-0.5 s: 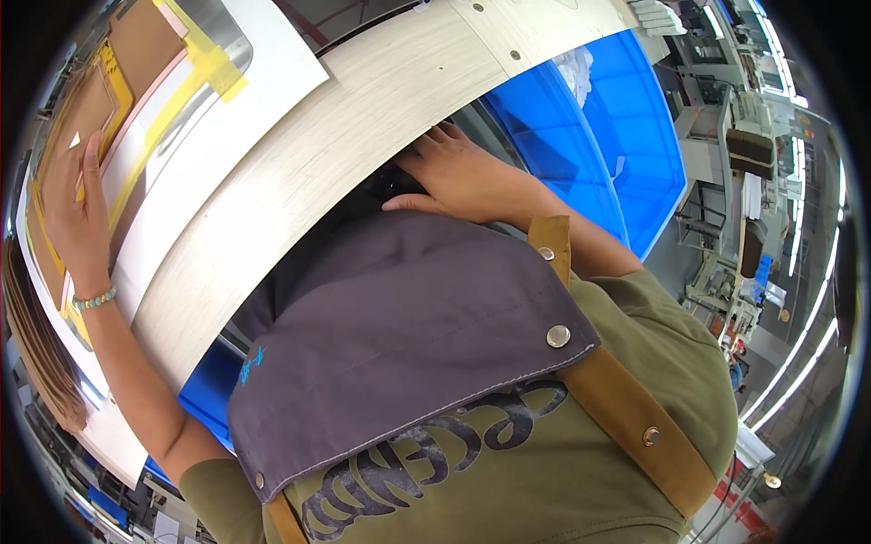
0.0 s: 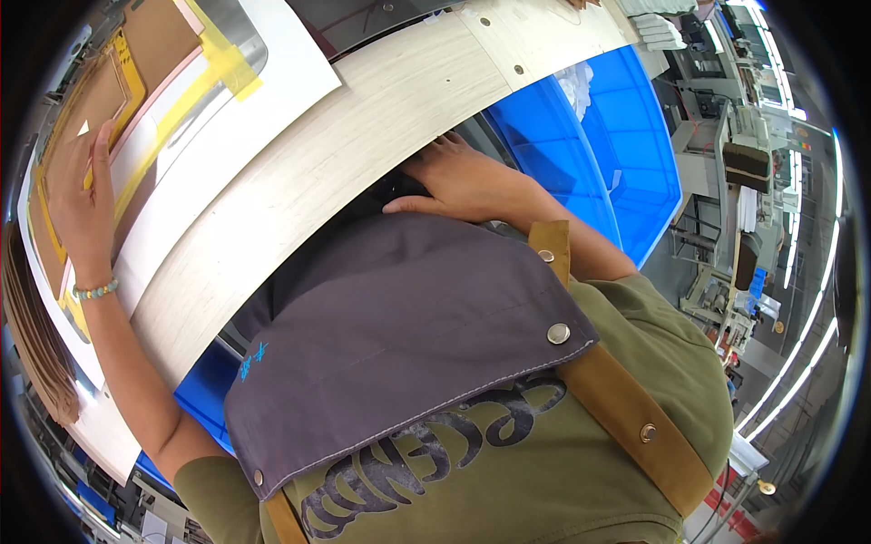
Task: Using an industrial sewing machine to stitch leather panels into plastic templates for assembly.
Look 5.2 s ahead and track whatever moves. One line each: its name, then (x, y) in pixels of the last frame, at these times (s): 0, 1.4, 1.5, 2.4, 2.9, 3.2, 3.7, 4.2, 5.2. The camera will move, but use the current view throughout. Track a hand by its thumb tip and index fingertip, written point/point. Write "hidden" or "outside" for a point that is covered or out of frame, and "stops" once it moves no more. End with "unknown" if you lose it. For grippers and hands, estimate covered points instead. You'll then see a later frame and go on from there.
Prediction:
left hand: (102, 144)/(104, 127) outside outside outside outside outside outside (301, 523)/outside (175, 200)/(159, 167)
right hand: (389, 212)/(390, 149) (387, 210)/(381, 142) (386, 210)/(380, 142) (391, 204)/(396, 149) (388, 198)/(404, 150) (389, 199)/(402, 148) (394, 198)/(409, 156) (393, 199)/(400, 153) (411, 80)/(381, 78)

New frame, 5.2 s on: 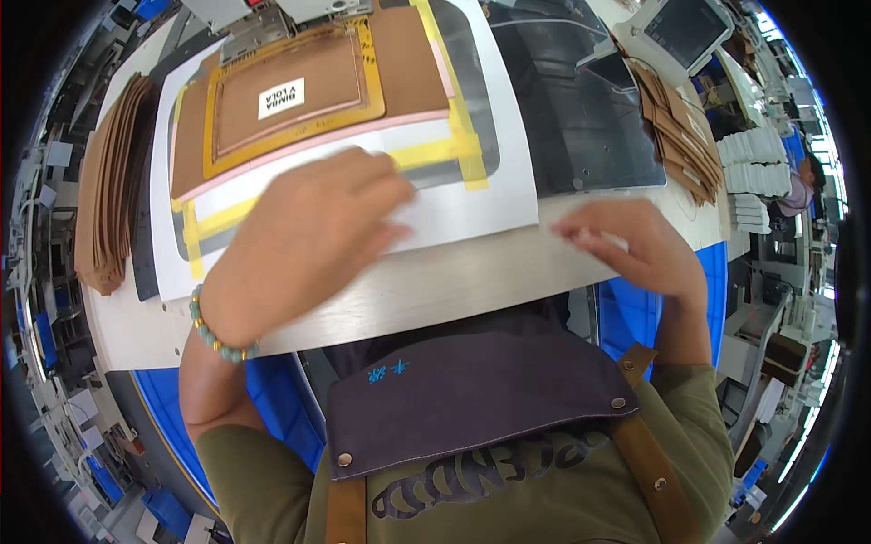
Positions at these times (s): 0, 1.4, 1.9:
white and yellow sewing template holding a brown leather panel: (324, 125) (306, 113) (307, 84)
left hand: (389, 233)/(395, 201) (329, 152)/(349, 109) (329, 112)/(346, 76)
right hand: (584, 246)/(562, 229) (404, 88)/(388, 80) (414, 71)/(406, 67)

